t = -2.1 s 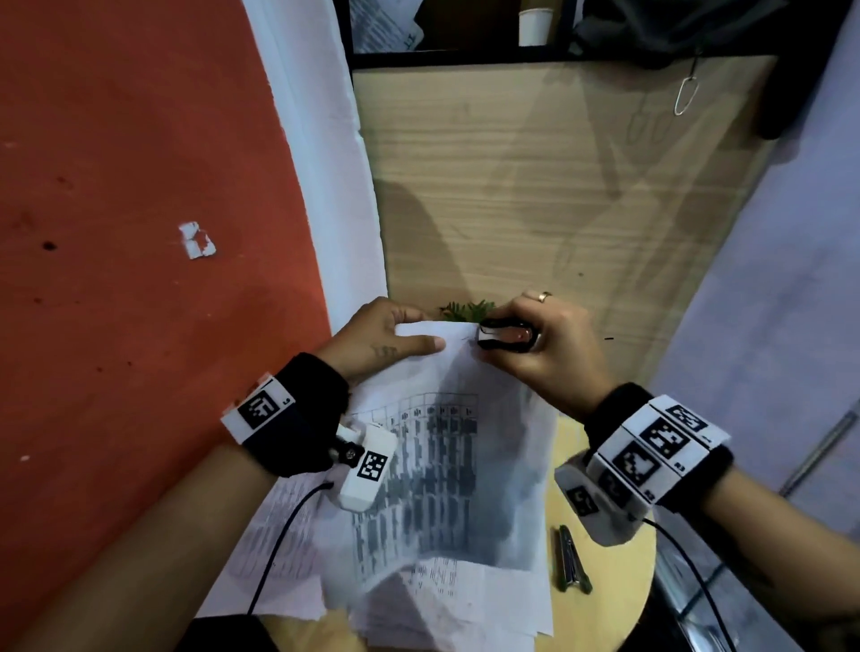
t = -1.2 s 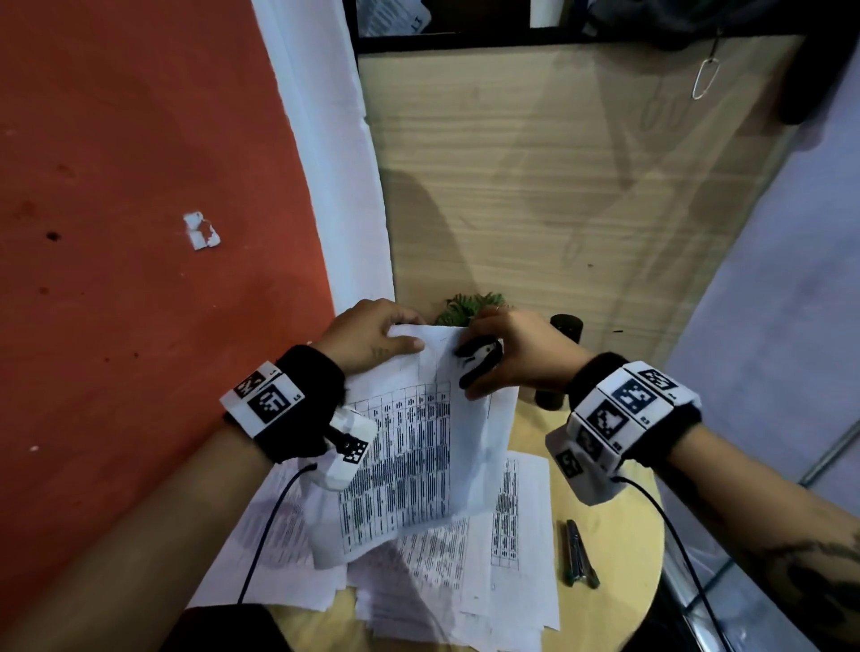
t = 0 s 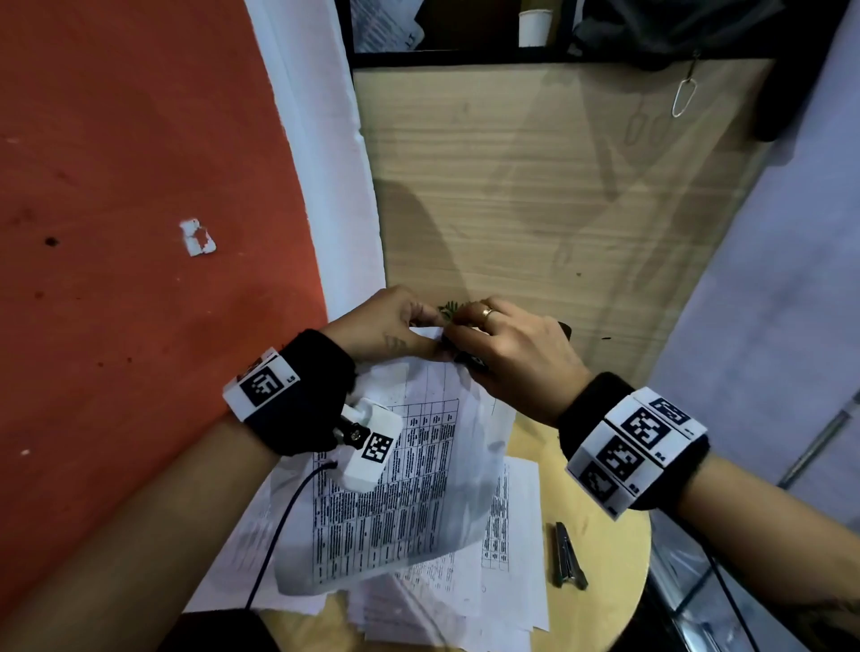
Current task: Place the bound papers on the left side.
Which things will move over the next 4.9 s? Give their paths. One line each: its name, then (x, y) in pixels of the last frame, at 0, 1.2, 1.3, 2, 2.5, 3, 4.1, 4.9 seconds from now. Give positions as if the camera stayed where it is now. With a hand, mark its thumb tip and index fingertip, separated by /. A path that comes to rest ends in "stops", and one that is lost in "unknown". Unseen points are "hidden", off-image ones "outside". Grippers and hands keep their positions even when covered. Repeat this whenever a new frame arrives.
black staple remover: (468, 356) (485, 340) (487, 334) (513, 311) (488, 315) (479, 310) (520, 339) (482, 552)
printed paper set with bold table: (396, 470) (422, 455) (428, 456) (428, 454) (433, 462) (411, 465) (406, 397) (292, 499)
left hand: (456, 360)/(465, 346) (459, 346)/(473, 335) (460, 341)/(474, 332) (452, 321)/(448, 329) (456, 320)/(457, 334) (445, 334)/(438, 340) (331, 364)/(326, 366) (256, 498)/(244, 492)
right hand: (466, 348)/(452, 342) (469, 352)/(467, 332) (468, 345)/(467, 323) (476, 324)/(495, 261) (444, 327)/(481, 290) (465, 327)/(475, 297) (483, 360)/(505, 337) (455, 555)/(485, 563)

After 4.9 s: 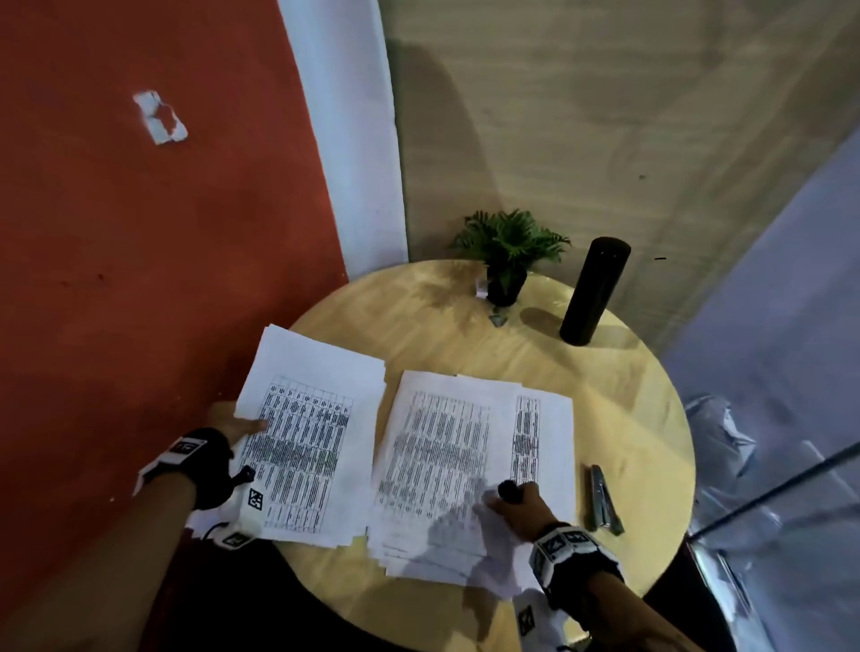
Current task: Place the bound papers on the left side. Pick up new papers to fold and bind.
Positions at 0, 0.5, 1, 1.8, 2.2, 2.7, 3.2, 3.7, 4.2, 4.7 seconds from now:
black staple remover: (509, 492) (505, 492) (506, 493) (505, 492) (534, 472) (542, 304) (561, 266) (655, 168) (555, 228) (561, 230)
printed paper set with bold table: (304, 437) (306, 439) (289, 468) stops
printed paper set with dense table: (450, 464) (450, 464) (450, 464) (456, 457) (454, 436) (453, 349) (468, 327) (467, 330) (467, 345) (477, 370)
left hand: (268, 429)/(255, 421) (327, 472)/(319, 434) (433, 434)/(387, 415) (422, 441)/(400, 433) (413, 427)/(397, 419) (406, 360)/(403, 347) (477, 249)/(423, 127) (515, 217)/(479, 226) (524, 208)/(501, 212) (552, 208)/(519, 217)
right hand: (480, 494)/(511, 502) (486, 502)/(511, 492) (488, 503)/(513, 493) (481, 501)/(510, 494) (511, 467)/(521, 478) (525, 339)/(522, 298) (546, 328)/(521, 262) (594, 215)/(597, 134) (533, 258)/(531, 191) (530, 260)/(522, 187)

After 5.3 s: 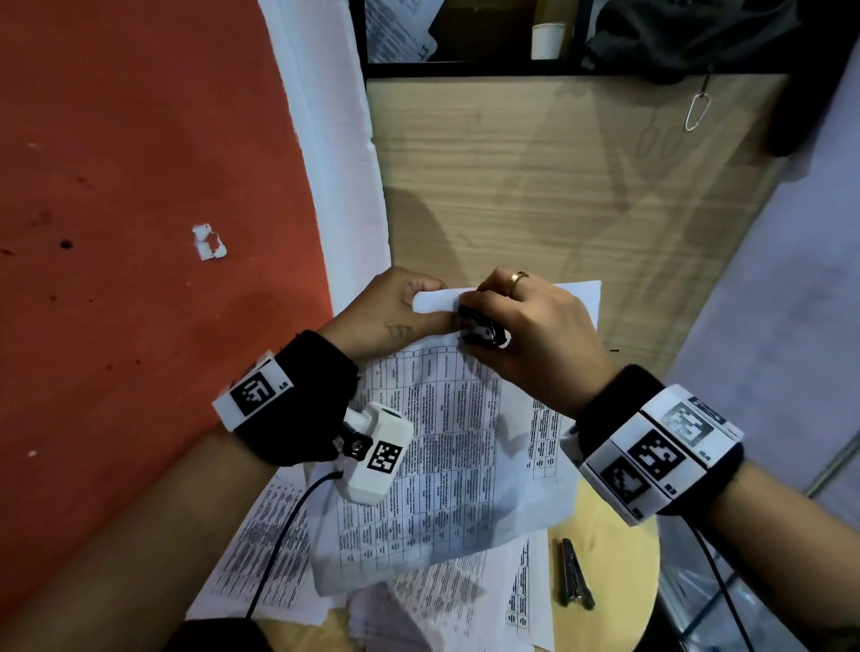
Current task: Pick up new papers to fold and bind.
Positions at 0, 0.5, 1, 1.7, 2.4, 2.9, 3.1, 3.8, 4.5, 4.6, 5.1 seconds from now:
black staple remover: (482, 328) (491, 326) (507, 320) (504, 327) (501, 341) (496, 339) (497, 339) (491, 345) (483, 349) (485, 352) (503, 325)
printed paper set with dense table: (443, 437) (442, 454) (457, 442) (478, 409) (416, 412) (418, 422) (420, 445) (429, 467) (399, 481) (399, 480) (443, 448)
left hand: (476, 319)/(449, 328) (475, 328)/(464, 324) (466, 321)/(475, 316) (481, 313)/(462, 329) (441, 334)/(425, 332) (464, 333)/(452, 330) (470, 335)/(431, 341) (462, 350)/(470, 342) (458, 352)/(465, 343) (459, 352)/(465, 346) (474, 327)/(481, 321)
right hand: (467, 344)/(465, 310) (462, 341)/(467, 310) (462, 339)/(474, 299) (472, 329)/(486, 312) (478, 374)/(474, 326) (468, 379)/(465, 328) (476, 365)/(472, 315) (477, 358)/(473, 322) (471, 346)/(476, 335) (472, 351)/(476, 340) (463, 341)/(481, 313)

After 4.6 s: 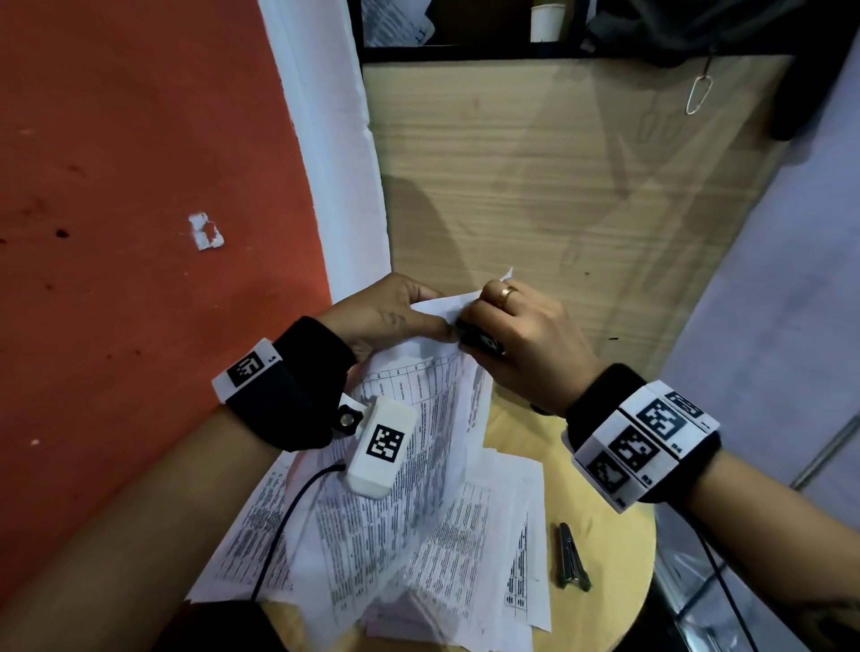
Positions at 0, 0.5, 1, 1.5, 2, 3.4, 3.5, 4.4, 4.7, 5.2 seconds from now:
black staple remover: (481, 337) (499, 309) (511, 327) (512, 363) (503, 370) (497, 502) (500, 532) (484, 541) stops
printed paper set with dense table: (396, 464) (441, 432) (415, 412) (417, 409) (407, 405) (297, 478) (286, 492) (301, 507) (292, 505) (286, 515)
left hand: (455, 338)/(462, 331) (470, 312)/(477, 306) (447, 308)/(440, 309) (448, 311)/(437, 312) (441, 309)/(362, 310) (267, 442)/(265, 428) (264, 460)/(257, 446) (381, 493)/(351, 481) (362, 491)/(333, 488) (432, 499)/(392, 483)
right hand: (468, 336)/(473, 325) (459, 326)/(477, 298) (474, 339)/(496, 319) (479, 387)/(490, 349) (524, 406)/(488, 356) (483, 505)/(492, 514) (479, 532)/(491, 549) (476, 528)/(483, 547) stops

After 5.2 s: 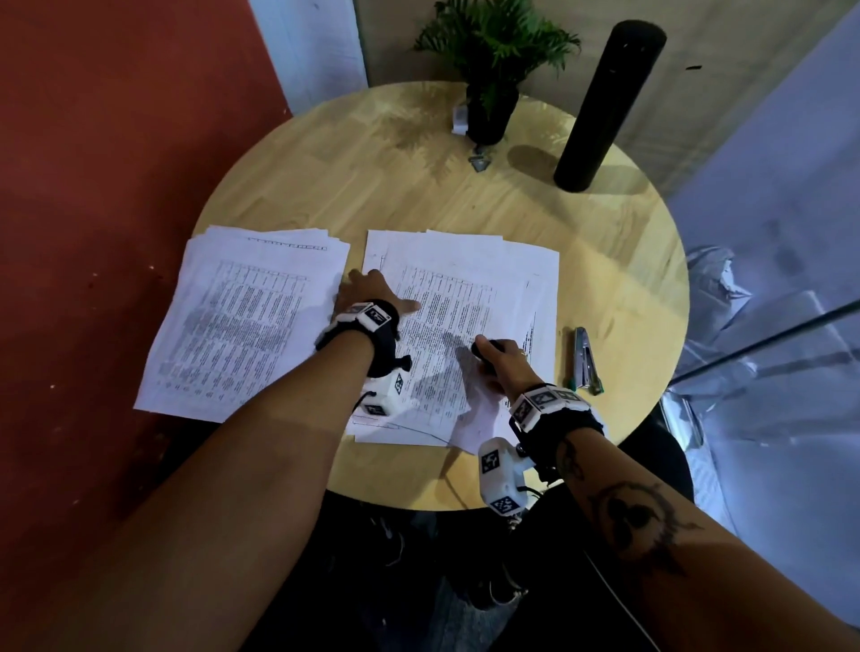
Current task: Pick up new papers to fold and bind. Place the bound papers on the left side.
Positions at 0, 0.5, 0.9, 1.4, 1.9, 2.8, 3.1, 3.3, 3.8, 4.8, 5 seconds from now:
black staple remover: (484, 350) (484, 350) (496, 350) (600, 165) (705, 40) outside outside outside outside outside outside
printed paper set with faint table: (443, 329) (448, 327) (455, 305) (446, 226) (443, 162) (431, 150) (457, 222) (471, 256) (437, 255) (431, 248) (432, 245)
left hand: (422, 304)/(373, 286) (419, 293)/(397, 287) (419, 307)/(395, 294) (388, 244)/(378, 220) (309, 81)/(293, 110) outside outside outside unknown
right hand: (473, 336)/(479, 356) (473, 337)/(483, 359) (489, 328)/(481, 352) (559, 198)/(562, 146) (633, 118)/(600, 50) outside outside outside outside outside outside

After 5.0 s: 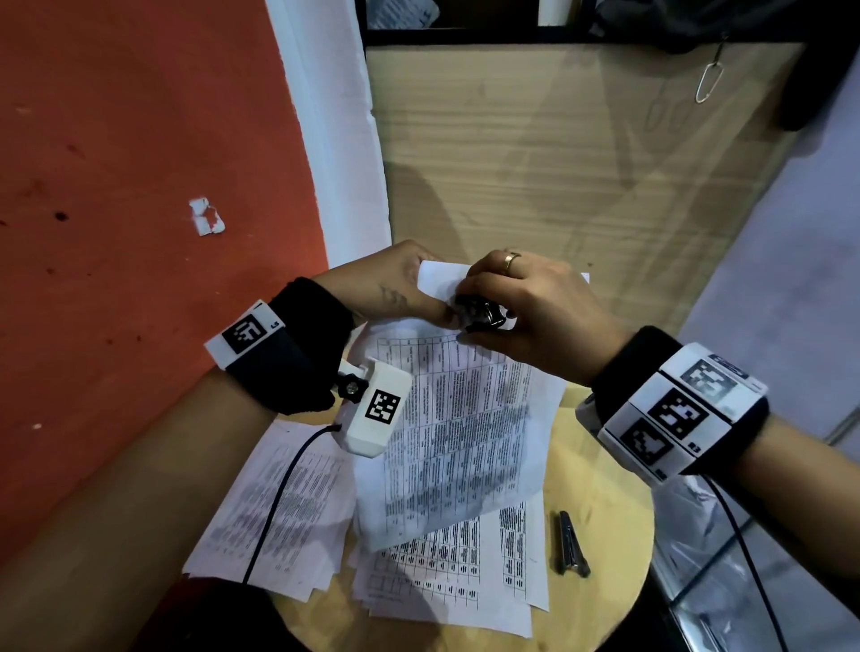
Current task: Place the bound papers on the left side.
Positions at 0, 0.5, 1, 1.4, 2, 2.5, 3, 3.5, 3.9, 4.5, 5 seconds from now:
black staple remover: (482, 312) (484, 314) (509, 298) (511, 303) (508, 326) (491, 312) (496, 300) (512, 302) (518, 312) (504, 315) (496, 312)
printed paper set with faint table: (454, 414) (460, 424) (469, 426) (472, 414) (428, 381) (412, 383) (415, 381) (437, 402) (453, 420) (456, 423) (446, 420)
left hand: (462, 330)/(465, 313) (458, 330)/(467, 314) (471, 306)/(484, 292) (487, 300)/(468, 303) (451, 299)/(422, 281) (439, 318)/(423, 311) (456, 313)/(458, 249) (458, 313)/(458, 308) (480, 312)/(481, 315) (493, 317)/(469, 316) (489, 313)/(476, 311)
right hand: (463, 334)/(459, 295) (460, 330)/(467, 303) (462, 322)/(479, 284) (467, 318)/(483, 287) (473, 349)/(490, 320) (474, 350)/(464, 303) (465, 339)/(468, 293) (478, 328)/(489, 278) (493, 333)/(489, 285) (491, 336)/(480, 289) (484, 329)/(474, 286)

